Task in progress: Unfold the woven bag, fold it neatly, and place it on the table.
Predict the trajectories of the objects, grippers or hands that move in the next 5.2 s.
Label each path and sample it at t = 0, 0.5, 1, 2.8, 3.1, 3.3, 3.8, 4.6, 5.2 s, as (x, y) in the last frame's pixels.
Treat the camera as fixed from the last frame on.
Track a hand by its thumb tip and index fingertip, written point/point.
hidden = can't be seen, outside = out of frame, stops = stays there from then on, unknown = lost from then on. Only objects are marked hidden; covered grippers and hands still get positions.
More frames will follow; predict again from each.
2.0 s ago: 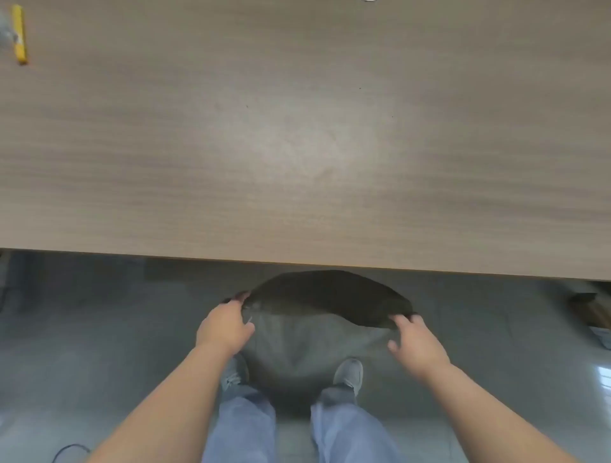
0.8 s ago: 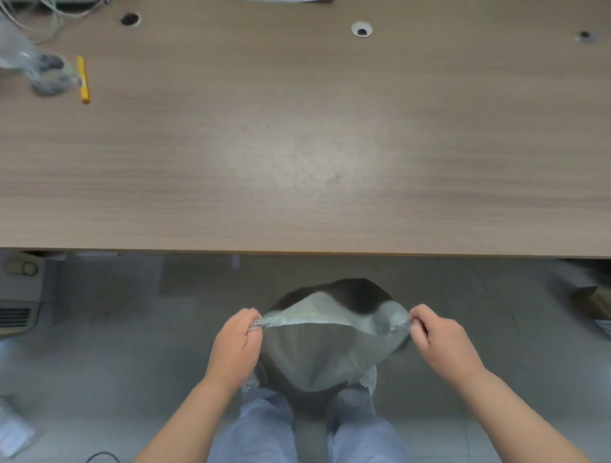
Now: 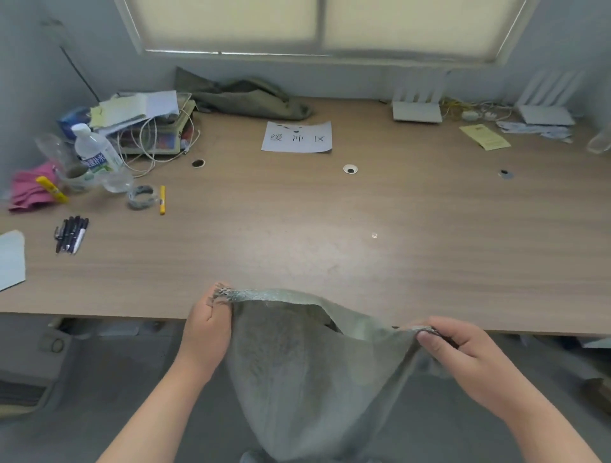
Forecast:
gray-green woven bag: (315, 377) (322, 331) (261, 170) (275, 142) (278, 151) (286, 159) (280, 174) (276, 194) (276, 188)
left hand: (223, 297)/(238, 305) (164, 173)/(183, 153) outside unknown
right hand: (414, 334)/(422, 358) (478, 173)/(454, 217) outside (299, 161)/(316, 150) (309, 149)/(316, 163) (312, 161)/(314, 160) (298, 181)/(307, 168) (290, 209)/(327, 218) (301, 255)/(310, 228)

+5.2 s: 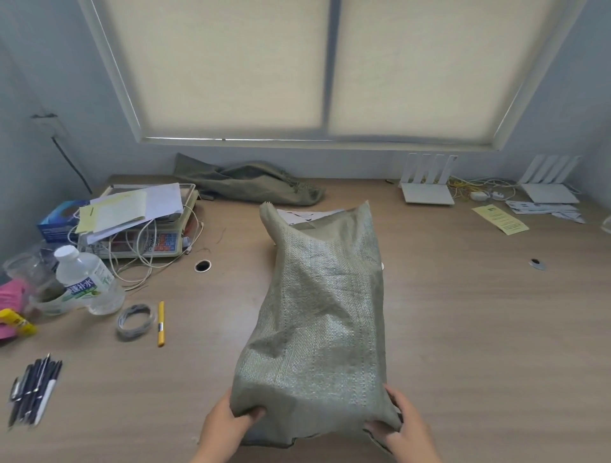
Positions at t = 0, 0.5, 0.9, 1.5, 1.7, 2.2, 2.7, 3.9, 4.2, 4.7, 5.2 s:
gray-green woven bag: (318, 329) (321, 318) (321, 301) (325, 271) (325, 258) (321, 227) (325, 201) (336, 196) (339, 181) (340, 180) (337, 166)
left hand: (266, 420)/(257, 388) (261, 382)/(252, 363) (251, 376)/(244, 295) (229, 279)/(233, 263) (227, 250)/(216, 240) (202, 198)/(192, 180) (182, 129)/(179, 115) (180, 80)/(170, 68) (156, 19)/(152, 15) (194, 84)/(199, 75) (166, 52)/(169, 43)
right hand: (364, 436)/(370, 392) (397, 350)/(403, 362) (403, 371)/(375, 306) (421, 268)/(417, 233) (423, 239)/(440, 235) (442, 199)/(438, 182) (471, 123)/(483, 117) (470, 96)/(475, 79) (515, 16)/outside outside (490, 76)/(482, 81)

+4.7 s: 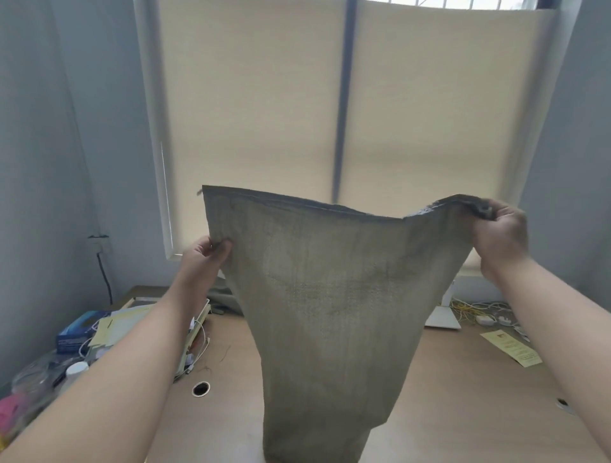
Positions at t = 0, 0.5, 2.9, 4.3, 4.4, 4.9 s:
gray-green woven bag: (334, 320) (333, 306) (350, 251) (350, 268) (348, 265) (348, 262)
left hand: (229, 244)/(233, 239) (214, 224)/(217, 220) (193, 86)/(199, 100) (196, 118)/(182, 134) (190, 111)/(183, 129) (196, 132)/(202, 128)
right hand: (453, 206)/(454, 200) (445, 244)/(442, 244) (507, 101)/(508, 103) (513, 132)/(503, 145) (516, 112)/(499, 140) (493, 156)/(480, 138)

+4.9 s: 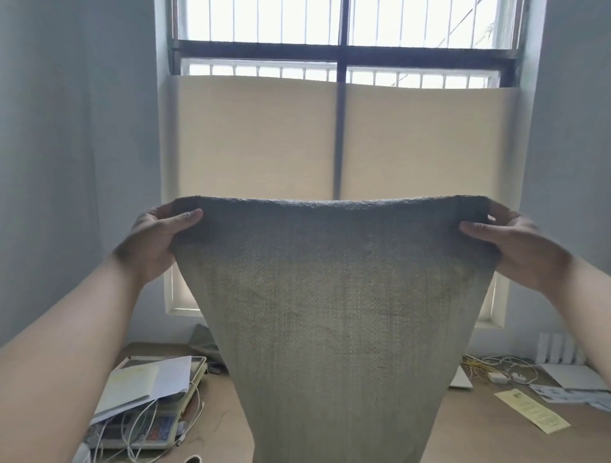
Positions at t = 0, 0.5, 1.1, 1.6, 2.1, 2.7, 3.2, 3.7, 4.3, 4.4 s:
gray-green woven bag: (339, 325) (336, 327) (336, 340) (337, 332) (344, 340) (345, 363) (334, 374) (336, 379) (351, 363) (352, 360)
left hand: (203, 211)/(209, 204) (223, 236)/(216, 218) (213, 268)/(227, 242) (203, 214)/(208, 223) (214, 217)/(211, 226) (225, 259)/(218, 246) (227, 285)/(234, 260) (224, 300)/(236, 273) (225, 251)/(224, 257) (221, 247)/(224, 255)
right hand: (462, 227)/(451, 209) (451, 257)/(444, 213) (449, 273)/(443, 250) (469, 220)/(458, 221) (460, 244)/(446, 243) (449, 253)/(462, 262) (454, 300)/(451, 279) (461, 306)/(453, 284) (470, 247)/(466, 256) (474, 249)/(471, 259)

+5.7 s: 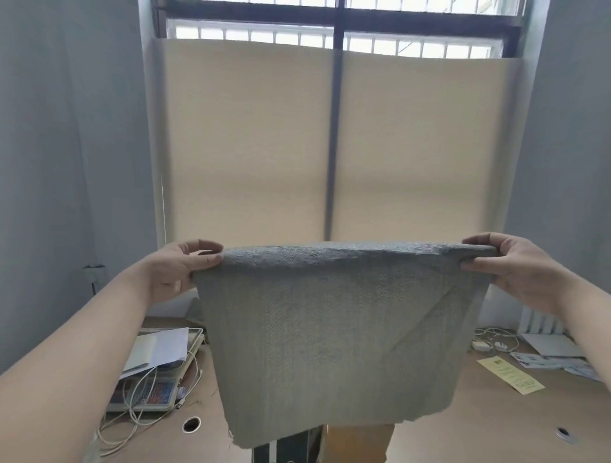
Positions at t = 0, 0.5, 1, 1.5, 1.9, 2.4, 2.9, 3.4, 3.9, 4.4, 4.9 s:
gray-green woven bag: (339, 336) (357, 322) (362, 331) (350, 332) (355, 322) (354, 310) (364, 296) (374, 298) (369, 299) (416, 320) (490, 349)
left hand: (228, 265)/(225, 251) (235, 246)/(228, 242) (224, 230)/(225, 234) (223, 257)/(221, 250) (240, 285)/(248, 258) (241, 279)/(241, 254) (241, 252)/(240, 254) (244, 246)/(251, 248) (241, 262)/(234, 254) (300, 305)/(302, 278) (363, 314)/(364, 292)
right hand: (472, 276)/(459, 250) (480, 235)/(470, 244) (473, 257)/(468, 238) (475, 263)/(467, 262) (476, 302)/(464, 260) (467, 281)/(464, 258) (492, 261)/(486, 272) (503, 247)/(488, 261) (481, 309)/(480, 251) (540, 309)/(521, 303) outside/(609, 337)

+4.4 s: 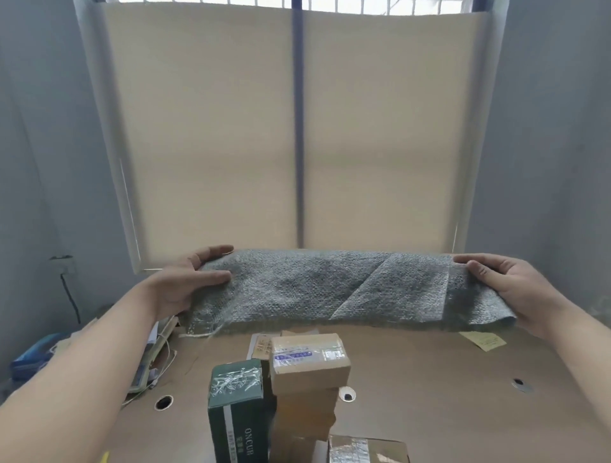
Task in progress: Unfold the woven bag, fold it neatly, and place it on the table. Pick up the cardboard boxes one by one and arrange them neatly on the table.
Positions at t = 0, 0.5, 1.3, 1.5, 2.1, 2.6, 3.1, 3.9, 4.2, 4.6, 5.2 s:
gray-green woven bag: (348, 288) (430, 311) (567, 326) (600, 329) (592, 397) (586, 433) (588, 423) (577, 430) (574, 432) (583, 435) (583, 435)
left hand: (230, 281)/(237, 254) (301, 286)/(304, 264) (437, 283)/(430, 263) (464, 296)/(456, 269) (485, 346)/(481, 328) (489, 366)/(490, 353) (541, 380)/(534, 368) (546, 396)/(534, 377) (537, 388)/(518, 366) (537, 396)/(524, 378) (537, 414)/(524, 386)
right hand: (468, 269)/(453, 265) (555, 323)/(535, 292) outside outside outside outside outside outside outside outside (589, 440)/(580, 408)

